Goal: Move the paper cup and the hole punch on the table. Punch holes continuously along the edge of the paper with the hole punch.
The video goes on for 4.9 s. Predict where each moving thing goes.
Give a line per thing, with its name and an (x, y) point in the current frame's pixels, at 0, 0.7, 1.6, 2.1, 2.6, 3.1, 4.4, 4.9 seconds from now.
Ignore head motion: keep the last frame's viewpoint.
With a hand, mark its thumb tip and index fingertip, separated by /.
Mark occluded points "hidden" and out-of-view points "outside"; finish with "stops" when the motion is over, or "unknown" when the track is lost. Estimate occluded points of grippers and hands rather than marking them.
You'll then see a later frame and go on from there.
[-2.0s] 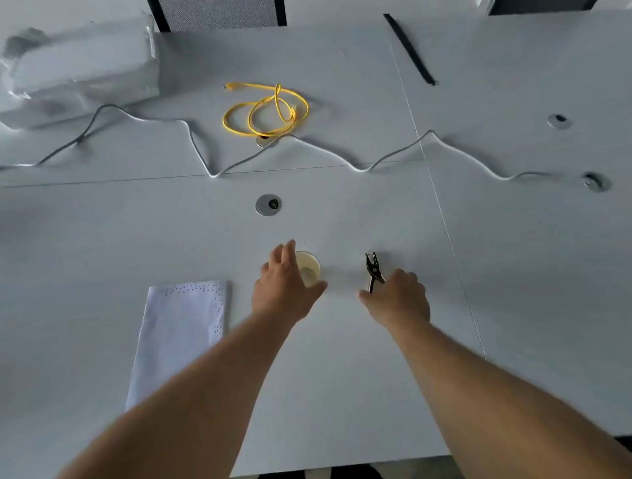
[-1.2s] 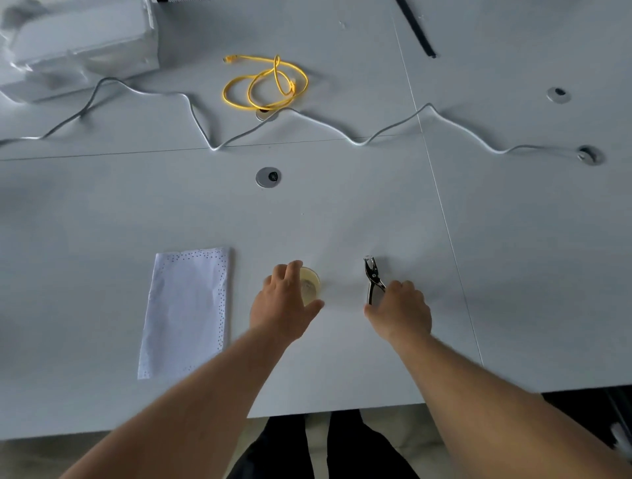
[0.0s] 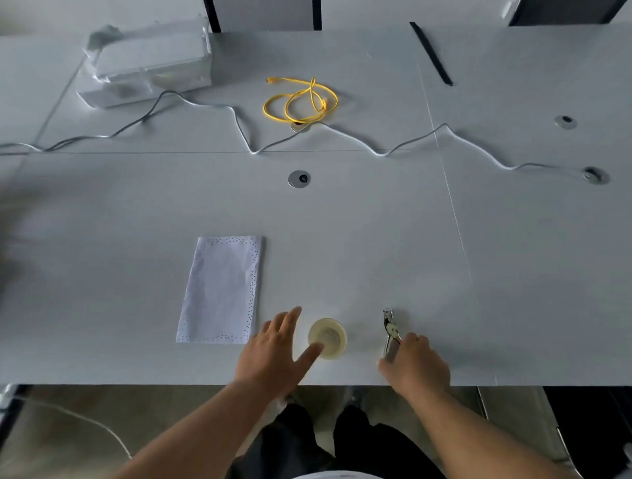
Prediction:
metal plier hole punch: (392, 333) (365, 281) (348, 232) (373, 341) (369, 396) (375, 386) (374, 368) (367, 376)
white paper with punched edges: (222, 288) (228, 285) (281, 203) (258, 259) (266, 261) (286, 266) (301, 275) (292, 270)
left hand: (322, 339)/(297, 301) (220, 308)/(188, 298) (276, 249)/(274, 243) (260, 338)/(259, 321) (274, 331)/(275, 329) (288, 339)/(290, 334) (300, 344)/(304, 339) (290, 337)/(295, 332)
right hand: (381, 356)/(407, 346) (363, 295)/(377, 303) (330, 250)/(332, 247) (352, 350)/(349, 345) (363, 419)/(352, 396) (368, 396)/(356, 393) (363, 383)/(364, 379) (358, 380)/(358, 388)

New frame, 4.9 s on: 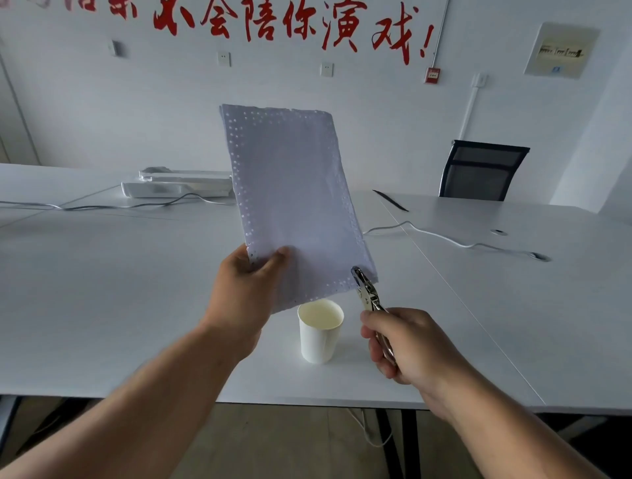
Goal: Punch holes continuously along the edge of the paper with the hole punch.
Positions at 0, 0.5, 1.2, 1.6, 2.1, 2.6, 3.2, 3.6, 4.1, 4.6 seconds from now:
metal plier hole punch: (373, 306) (345, 316) (340, 321) (351, 327) (343, 324) (343, 324) (343, 322) (336, 325) (339, 323) (341, 323)
white paper with punched edges: (294, 202) (267, 232) (264, 247) (264, 243) (266, 242) stops
left hand: (286, 251)/(293, 246) (261, 277)/(270, 270) (261, 287)/(267, 281) (261, 286)/(269, 279) (263, 283)/(272, 277) (264, 284)/(271, 277) (266, 285)/(271, 280) (268, 284)/(274, 277) (266, 285)/(271, 279) (270, 285)/(277, 279)
right hand: (363, 316)/(364, 335) (341, 332)/(346, 350) (339, 338)/(345, 356) (343, 332)/(339, 353) (337, 330)/(340, 354) (338, 331)/(342, 355) (337, 329)/(339, 356) (331, 334)/(332, 357) (334, 329)/(338, 355) (338, 330)/(343, 357)

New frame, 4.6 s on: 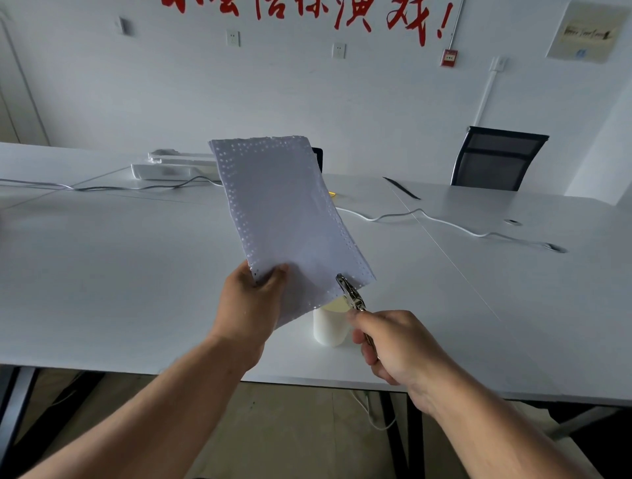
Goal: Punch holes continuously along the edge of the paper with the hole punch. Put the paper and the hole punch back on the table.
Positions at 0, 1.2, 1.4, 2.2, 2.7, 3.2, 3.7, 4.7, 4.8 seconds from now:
white paper cup: (331, 321) (331, 321) (331, 321) (332, 309) (331, 307) (340, 305) stops
metal plier hole punch: (357, 306) (363, 314) (362, 310) (436, 318) (439, 318) (446, 323) stops
white paper with punched edges: (286, 225) (224, 242) (214, 268) (209, 286) stops
left hand: (285, 267)/(291, 261) (188, 264)/(191, 249) (176, 284)/(181, 273) (339, 334)/(320, 286) (332, 331)/(317, 302) (319, 426)/(319, 407) (318, 359)/(340, 395) (310, 352)/(359, 395) (303, 345)/(348, 388)
right hand: (353, 313)/(358, 340) (359, 312)/(375, 317) (359, 309)/(371, 309) (431, 323)/(446, 323) (428, 321)/(458, 327) (320, 358)/(309, 351) (377, 327)/(384, 313) (307, 410)/(291, 410) (332, 345)/(333, 374)

